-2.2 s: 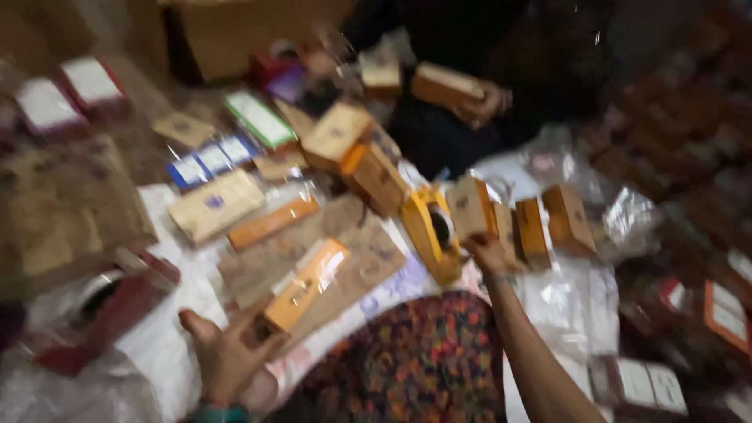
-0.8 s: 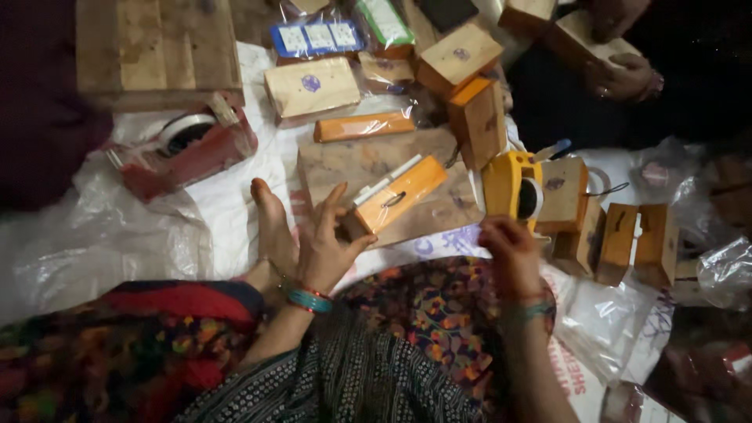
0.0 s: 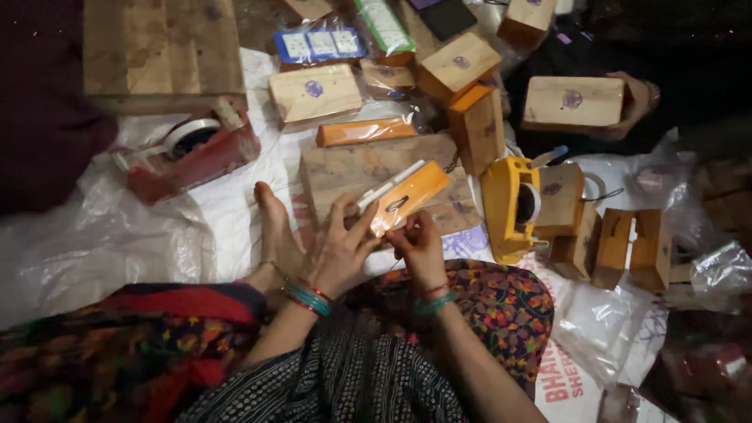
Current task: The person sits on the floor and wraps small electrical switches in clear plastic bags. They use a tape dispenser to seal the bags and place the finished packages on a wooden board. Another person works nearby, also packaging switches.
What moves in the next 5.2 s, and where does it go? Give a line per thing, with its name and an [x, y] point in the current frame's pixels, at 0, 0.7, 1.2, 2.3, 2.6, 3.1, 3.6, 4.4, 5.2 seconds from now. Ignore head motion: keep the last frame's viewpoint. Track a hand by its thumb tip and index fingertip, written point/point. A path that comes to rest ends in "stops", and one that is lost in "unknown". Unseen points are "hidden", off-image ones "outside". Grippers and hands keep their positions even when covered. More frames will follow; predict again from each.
wooden switch box with purple face in clear bag: [405, 197] [387, 200] [373, 192] [361, 193] [364, 193] [373, 192] [366, 186] stops
left hand: [377, 241]/[375, 203] [375, 254]/[364, 207] [384, 277]/[397, 246] [353, 257]/[360, 222] [367, 255]/[366, 224] [393, 253]/[394, 223] [387, 254]/[394, 224] [283, 237]/[266, 190] [290, 217]/[265, 184]
right hand: [388, 233]/[408, 227] [373, 239]/[393, 210] [435, 233]/[438, 213] [522, 266]/[520, 265] [511, 261]/[508, 258] [407, 237]/[415, 230] [388, 245]/[403, 238] [369, 261]/[374, 257] [369, 243]/[367, 226]

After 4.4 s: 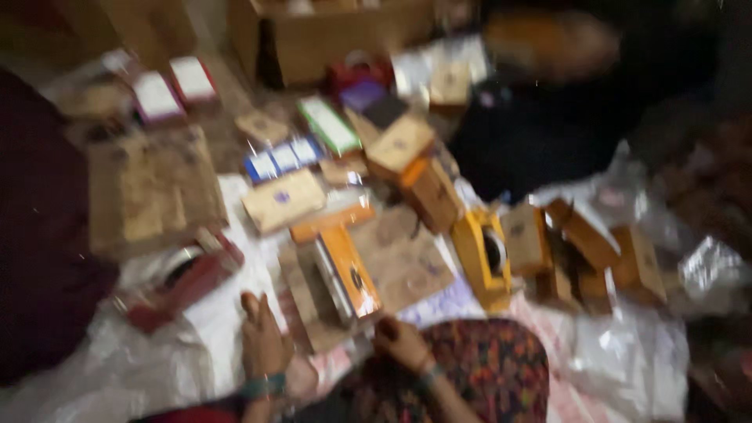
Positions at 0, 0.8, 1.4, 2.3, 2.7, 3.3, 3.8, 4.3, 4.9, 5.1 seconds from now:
wooden switch box with purple face in clear bag: [347, 273] [347, 273] [347, 273] [370, 291] [360, 286] [362, 279] outside hidden hidden hidden
left hand: [284, 332]/[261, 291] [285, 312]/[257, 287] [300, 337]/[292, 319] [296, 354]/[277, 327] [286, 357]/[266, 334] unknown
right hand: [372, 337]/[377, 331] [369, 318]/[364, 302] [388, 292]/[396, 278] [386, 302]/[409, 275] [341, 326]/[380, 278] [358, 301]/[392, 268] [654, 421]/[666, 422] [585, 338]/[615, 334] [421, 332]/[416, 323] [413, 290]/[411, 283]

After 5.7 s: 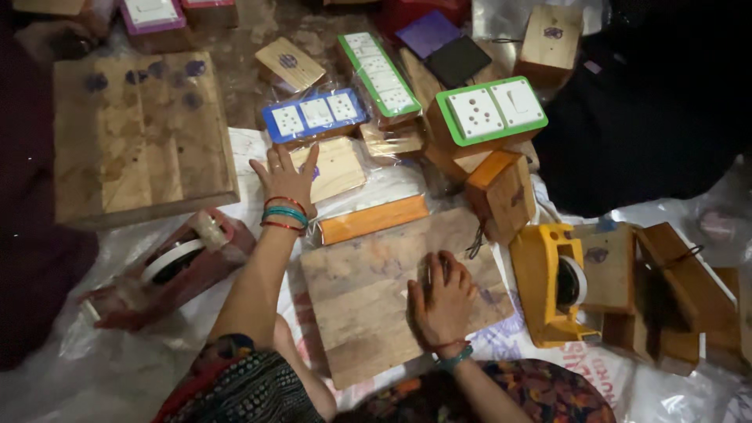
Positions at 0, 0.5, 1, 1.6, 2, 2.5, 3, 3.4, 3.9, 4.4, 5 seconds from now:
wooden switch box with green face in clear bag: [325, 170] [311, 157] [402, 316] [416, 336] [410, 319] [399, 315] [377, 286] [401, 293] [403, 299] [402, 299] [388, 305]
left hand: [311, 208]/[313, 143] [308, 183]/[293, 151] [376, 305]/[391, 264] [410, 345]/[373, 261] [363, 314]/[334, 237] [385, 310]/[341, 242] [374, 290]/[321, 254] [333, 285]/[340, 283] [363, 312]/[308, 264] [351, 299]/[282, 256] [349, 288]/[289, 256]
right hand: [411, 283]/[432, 253] [406, 270]/[426, 243] [447, 282]/[441, 261] [426, 319]/[405, 280] [400, 290]/[394, 240] [381, 293]/[388, 236] [408, 296]/[397, 259] [463, 280]/[458, 252] [463, 264]/[465, 261] [477, 259]/[475, 262] [414, 285]/[413, 268]

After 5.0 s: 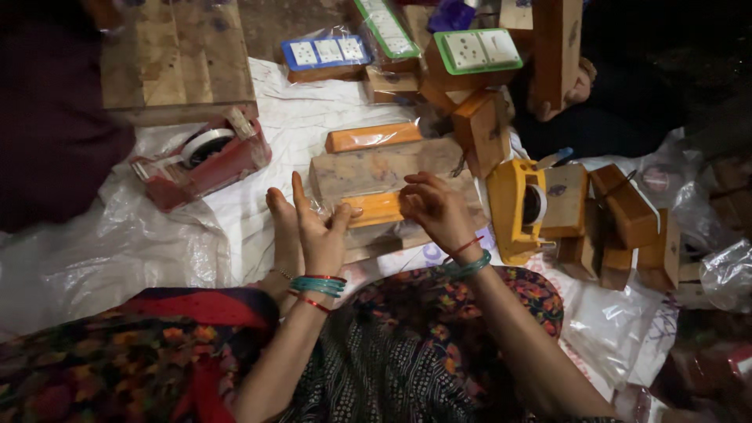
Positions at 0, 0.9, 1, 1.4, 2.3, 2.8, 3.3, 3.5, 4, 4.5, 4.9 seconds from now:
wooden switch box with green face in clear bag: [382, 211] [347, 212] [365, 207] [352, 203] [367, 205] [378, 206] [369, 208] stops
left hand: [347, 207]/[295, 177] [324, 208]/[317, 174] [346, 214]/[347, 185] [342, 208]/[337, 188] [380, 224]/[380, 215] [377, 225]/[377, 208] [367, 225]/[368, 212] [364, 224]/[365, 214] [365, 225]/[366, 213] [374, 225]/[372, 214] [387, 225]/[383, 212]
right hand: [404, 207]/[404, 192] [373, 209]/[378, 196] [363, 207]/[369, 195] [359, 205]/[363, 191] [397, 222]/[395, 209] [442, 214]/[444, 205] [535, 216]/[533, 214] [519, 220]/[518, 221] [527, 259]/[525, 257] [517, 244]/[515, 243] [404, 197]/[402, 198]

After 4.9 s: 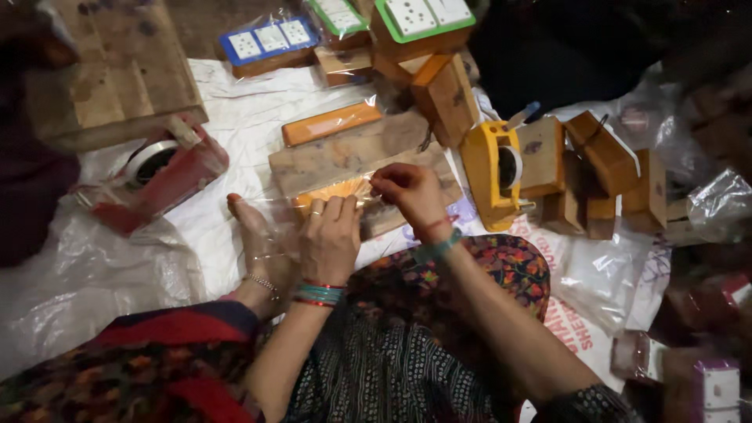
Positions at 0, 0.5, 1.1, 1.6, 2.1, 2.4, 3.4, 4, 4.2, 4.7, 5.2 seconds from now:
wooden switch box with green face in clear bag: [341, 200] [346, 198] [345, 195] [348, 196] [349, 199] [349, 199] [331, 193] [329, 196] [328, 196] [341, 194] [355, 190]
left hand: [359, 213]/[353, 199] [354, 211]/[359, 182] [364, 215]/[350, 177] [310, 209]/[306, 201] [301, 213]/[312, 193] [297, 229]/[303, 211] [303, 222]/[303, 206] [295, 238]/[294, 218] [294, 241]/[293, 222] [311, 237]/[310, 221] [334, 226]/[329, 214]
right hand: [375, 180]/[373, 181] [370, 183]/[381, 178] [377, 213]/[403, 209] [349, 226]/[347, 167] [353, 228]/[346, 175] [342, 230]/[345, 175] [500, 187]/[503, 187] [519, 224]/[521, 223] [505, 221]/[506, 222] [491, 204]/[489, 203] [341, 198]/[348, 195]

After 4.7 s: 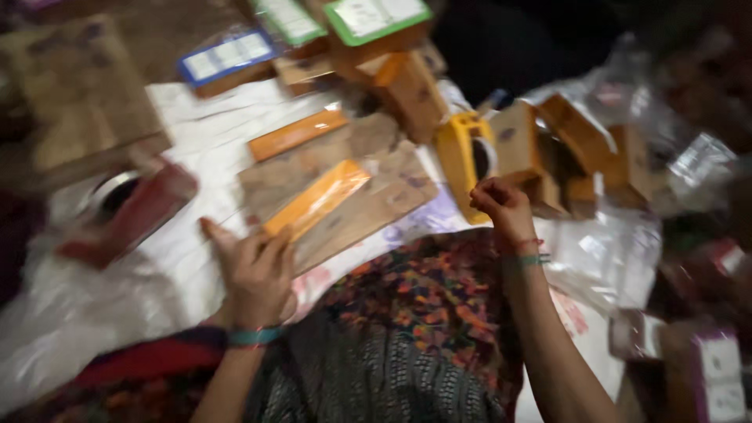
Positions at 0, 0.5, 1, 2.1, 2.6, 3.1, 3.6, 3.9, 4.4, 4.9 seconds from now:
wooden switch box with green face in clear bag: [315, 202] [329, 197] [332, 197] [311, 204] [305, 210] [302, 207] [303, 207] [313, 202] [314, 203] [319, 202]
left hand: [290, 249]/[286, 233] [310, 235]/[303, 223] [315, 235]/[300, 207] [346, 204]/[322, 161] [341, 210]/[322, 164] [344, 209]/[325, 160] [346, 207]/[324, 157] [352, 197]/[323, 143] [349, 187]/[334, 132] [352, 189]/[350, 155]
right hand: [472, 194]/[470, 193] [316, 205]/[323, 202] [328, 213]/[338, 197] [359, 255]/[363, 249] [490, 173]/[492, 174] [494, 190]/[491, 188] [474, 215]/[473, 217] [481, 195]/[478, 194] [361, 165]/[361, 167] [356, 170]/[369, 162]

